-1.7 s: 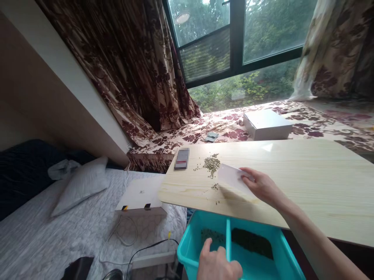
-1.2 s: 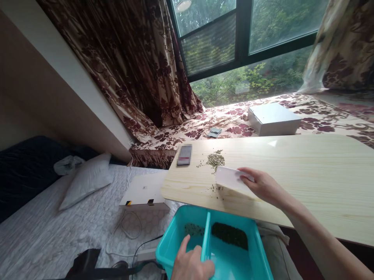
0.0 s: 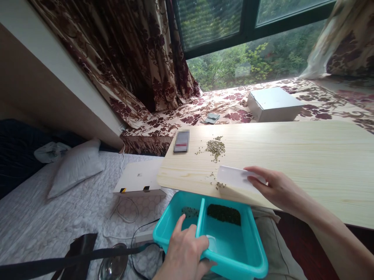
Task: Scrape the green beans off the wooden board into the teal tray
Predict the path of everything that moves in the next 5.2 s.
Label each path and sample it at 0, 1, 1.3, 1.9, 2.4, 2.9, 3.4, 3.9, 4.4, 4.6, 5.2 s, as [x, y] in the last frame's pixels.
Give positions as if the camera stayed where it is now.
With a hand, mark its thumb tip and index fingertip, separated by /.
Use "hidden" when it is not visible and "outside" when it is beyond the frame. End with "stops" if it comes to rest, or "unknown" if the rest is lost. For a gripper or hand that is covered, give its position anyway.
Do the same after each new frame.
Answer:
teal two-compartment tray: [209, 234] [209, 235] [209, 235] [209, 235] [210, 235] [209, 235] [209, 234] [206, 233] [202, 227] [200, 224] [200, 227]
white plastic scraper card: [238, 178] [245, 186] [245, 187] [243, 188] [243, 184] [239, 186] [238, 182] [233, 186] [249, 190] [250, 189] [245, 185]
left hand: [211, 259]/[202, 253] [209, 257]/[202, 251] [209, 257]/[201, 252] [209, 258]/[202, 252] [210, 258]/[202, 253] [211, 258]/[201, 252] [210, 258]/[202, 252] [206, 260]/[197, 252] [205, 258]/[197, 246] [198, 245]/[197, 243] [203, 250]/[193, 249]
right hand: [249, 175]/[241, 171] [258, 182]/[250, 180] [256, 183]/[249, 181] [255, 185]/[247, 183] [253, 181]/[246, 177] [251, 181]/[243, 179] [248, 178]/[240, 176] [243, 179]/[236, 177] [261, 188]/[252, 180] [264, 186]/[255, 178] [256, 181]/[246, 175]

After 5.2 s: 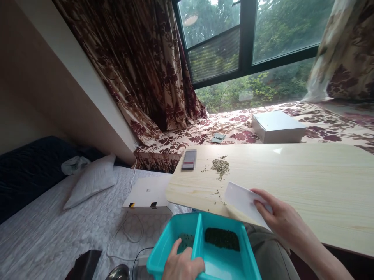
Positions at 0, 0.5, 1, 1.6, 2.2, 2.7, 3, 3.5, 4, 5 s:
teal two-compartment tray: [205, 249] [206, 250] [206, 253] [203, 252] [202, 253] [206, 254] [215, 256] [208, 256] [198, 253] [203, 253]
white plastic scraper card: [247, 203] [246, 204] [240, 206] [235, 202] [227, 207] [241, 199] [237, 196] [234, 190] [224, 196] [233, 187]
left hand: [208, 276]/[197, 273] outside/[198, 273] outside/[199, 274] outside/[197, 275] outside/[194, 273] outside/[197, 276] outside/[207, 279] outside/[199, 278] outside/[190, 274] outside/[195, 275]
right hand: [256, 199]/[248, 193] [255, 202]/[247, 195] [249, 205]/[241, 199] [243, 199]/[236, 193] [235, 204]/[229, 200] [251, 195]/[247, 189] [246, 192]/[241, 187] [242, 187]/[237, 182] [232, 191]/[226, 187] [240, 183]/[236, 178]

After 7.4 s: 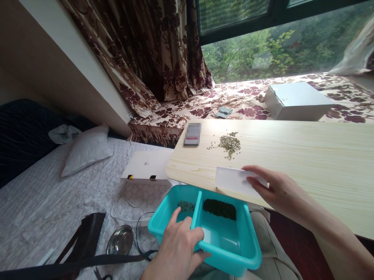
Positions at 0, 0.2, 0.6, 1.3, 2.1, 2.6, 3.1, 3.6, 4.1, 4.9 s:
teal two-compartment tray: [204, 226] [203, 226] [230, 232] [242, 230] [214, 214] [212, 215] [209, 216] [209, 217] [212, 219] [215, 225]
white plastic scraper card: [238, 181] [236, 179] [269, 171] [249, 166] [247, 148] [240, 151] [244, 161] [226, 149] [231, 161] [255, 168]
green beans: [230, 144] [230, 144] [230, 144] [230, 144] [228, 145] [231, 146] [232, 156] [231, 160] [233, 165] [236, 170]
left hand: [202, 251]/[197, 245] [201, 248]/[197, 244] [228, 264]/[218, 254] [247, 269]/[234, 248] [203, 226]/[204, 231] unknown
right hand: [248, 175]/[239, 171] [246, 176]/[237, 171] [284, 172]/[279, 167] [261, 161]/[255, 157] [262, 147]/[255, 145] [256, 152]/[248, 151] [263, 162]/[254, 162] [242, 148]/[234, 149] [247, 161]/[239, 163] [276, 172]/[265, 171]

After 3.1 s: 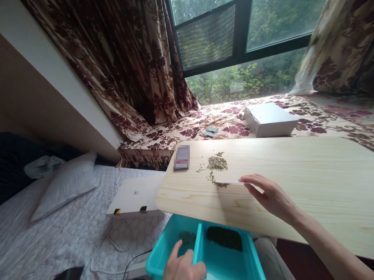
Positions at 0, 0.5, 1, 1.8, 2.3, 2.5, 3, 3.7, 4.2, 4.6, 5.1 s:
teal two-compartment tray: [206, 250] [206, 252] [209, 255] [214, 263] [218, 265] [217, 264] [217, 268] stops
white plastic scraper card: [231, 183] [213, 172] [219, 184] [240, 190] [241, 198] [242, 197] [252, 203] [249, 202] [250, 205] [248, 206] [251, 211]
green beans: [219, 179] [219, 182] [221, 188] [223, 195] stops
left hand: [191, 270]/[195, 274] [193, 273]/[196, 278] outside/[199, 279] outside outside outside outside outside outside outside outside
right hand: [248, 183]/[240, 183] [227, 170]/[220, 171] [233, 183]/[226, 186] [259, 193]/[250, 192] [261, 200]/[251, 199] [260, 199]/[249, 198] [271, 205]/[261, 203] [266, 202]/[257, 200] [266, 206]/[258, 203] [264, 204]/[255, 202] [266, 209]/[255, 206]

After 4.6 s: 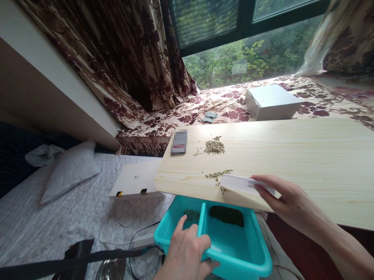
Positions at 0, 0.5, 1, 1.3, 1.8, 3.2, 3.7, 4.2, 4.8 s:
teal two-compartment tray: [212, 236] [211, 237] [211, 237] [211, 238] [209, 233] hidden hidden hidden [202, 226]
white plastic scraper card: [243, 184] [245, 189] [244, 186] [249, 187] [244, 183] [241, 198] [242, 190] [242, 178] [236, 179]
green beans: [217, 176] [218, 175] [217, 177] [219, 176] [217, 179] [220, 176] [217, 175] [215, 176] [214, 184]
right hand: [259, 182]/[250, 181] [260, 187]/[250, 184] [260, 185]/[249, 181] [265, 187]/[256, 182] [259, 182]/[250, 179] [254, 194]/[245, 189] [253, 190]/[245, 186] [254, 177]/[246, 173] [248, 178]/[239, 175]

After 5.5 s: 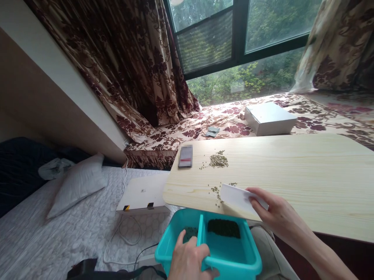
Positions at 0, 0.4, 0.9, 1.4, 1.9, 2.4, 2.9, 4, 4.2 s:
white plastic scraper card: [241, 198] [241, 200] [240, 199] [240, 205] [237, 201] [240, 208] [232, 204] [245, 197] [244, 196]
green beans: [218, 194] [217, 193] [217, 192] [223, 188] [224, 186] [222, 188] [225, 186] [219, 189] [217, 189]
right hand: [253, 196]/[243, 193] [252, 197]/[244, 194] [250, 198]/[241, 194] [250, 200]/[242, 198] [247, 199]/[239, 196] [250, 203]/[242, 201] [243, 199]/[235, 196] [257, 195]/[249, 192] [254, 195]/[247, 191]

